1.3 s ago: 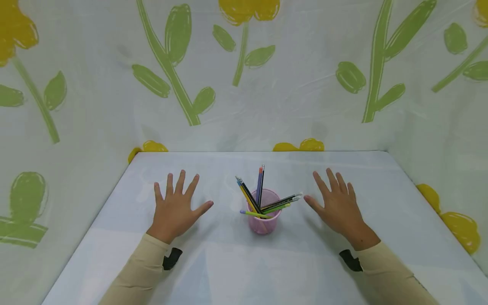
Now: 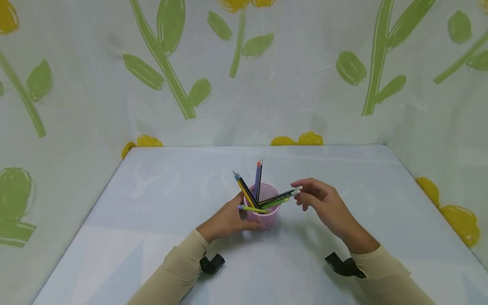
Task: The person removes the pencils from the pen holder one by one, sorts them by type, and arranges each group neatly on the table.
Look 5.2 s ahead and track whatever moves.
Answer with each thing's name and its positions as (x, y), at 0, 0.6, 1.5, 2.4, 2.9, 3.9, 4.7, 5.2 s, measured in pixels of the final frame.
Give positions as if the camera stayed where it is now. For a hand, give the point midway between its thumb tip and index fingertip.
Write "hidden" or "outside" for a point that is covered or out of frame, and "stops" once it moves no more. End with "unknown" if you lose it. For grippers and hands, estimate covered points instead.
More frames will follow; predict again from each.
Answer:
green pencil with yellow eraser: (274, 203) (274, 203) (274, 203) (275, 213) (275, 213) (277, 211) (282, 206) (295, 201)
left hand: (257, 207) (257, 212) (257, 216) stops
right hand: (294, 191) (289, 196) (282, 206) (284, 209) (281, 206) (284, 204) (294, 193) (306, 183)

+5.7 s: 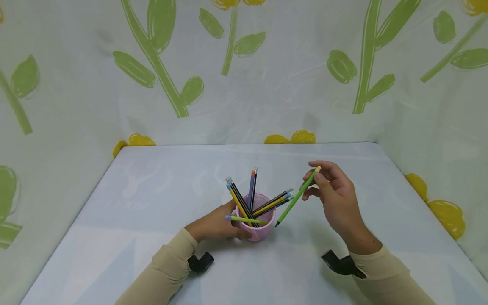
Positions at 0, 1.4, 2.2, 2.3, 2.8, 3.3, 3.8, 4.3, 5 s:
green pencil with yellow eraser: (298, 197) (295, 213) (291, 211) (290, 213) (291, 212) (293, 213) (294, 212) (296, 215) (296, 215)
right hand: (310, 170) (289, 192) (284, 192) (283, 192) (285, 194) (287, 196) (289, 197) (290, 196) (282, 201)

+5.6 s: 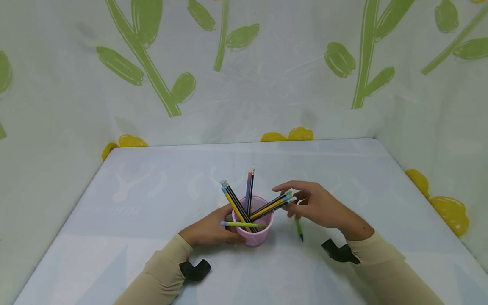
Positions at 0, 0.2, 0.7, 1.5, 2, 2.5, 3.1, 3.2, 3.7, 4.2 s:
black striped pencil: hidden hidden (271, 203) (271, 207) (272, 206) (273, 205) (277, 200) (278, 199) (286, 190) (292, 185)
right hand: (278, 202) (277, 203) (276, 207) (273, 209) (271, 211) (278, 209) (280, 207) (283, 206) (287, 189) (297, 172)

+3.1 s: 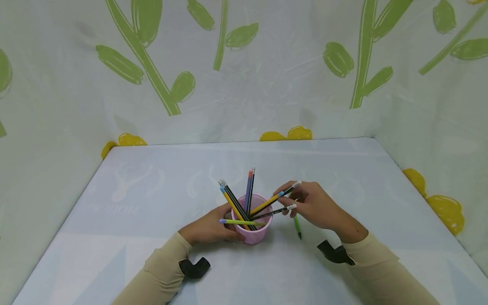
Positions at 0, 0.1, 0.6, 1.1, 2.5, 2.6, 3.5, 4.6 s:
black striped pencil: (276, 198) (277, 198) (284, 189) (290, 183) (302, 188) (301, 189) (299, 202) (299, 216)
right hand: (278, 205) (281, 204) (286, 187) (296, 171) (300, 164) (299, 166) (295, 174) (289, 191)

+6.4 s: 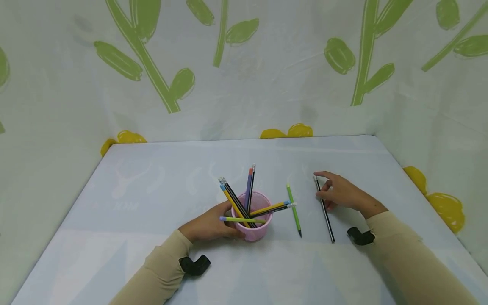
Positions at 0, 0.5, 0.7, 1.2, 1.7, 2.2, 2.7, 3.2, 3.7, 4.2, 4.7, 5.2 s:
yellow pencil with blue cap: (269, 208) (269, 208) (269, 208) (269, 208) (269, 208) (269, 208) (269, 208) (269, 208) (270, 210) (270, 211) (272, 211) (283, 200)
right hand: (314, 185) (316, 183) (316, 183) (316, 185) (306, 182) (289, 190) (284, 203) (283, 211) (278, 215) (277, 217) (281, 212) (297, 195)

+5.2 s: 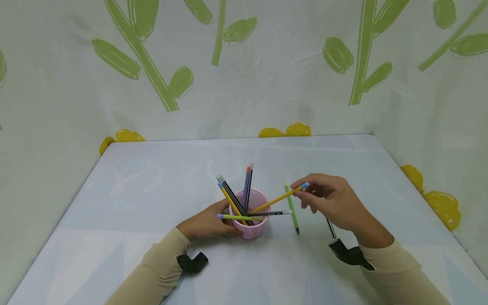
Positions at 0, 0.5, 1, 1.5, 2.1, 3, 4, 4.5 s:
yellow pencil with blue cap: (281, 198) (298, 178) (303, 172) (296, 197) (294, 208) (295, 214) (289, 213) (288, 214)
right hand: (294, 194) (312, 162) (311, 151) (294, 171) (288, 183) (282, 191) (279, 190) (279, 184)

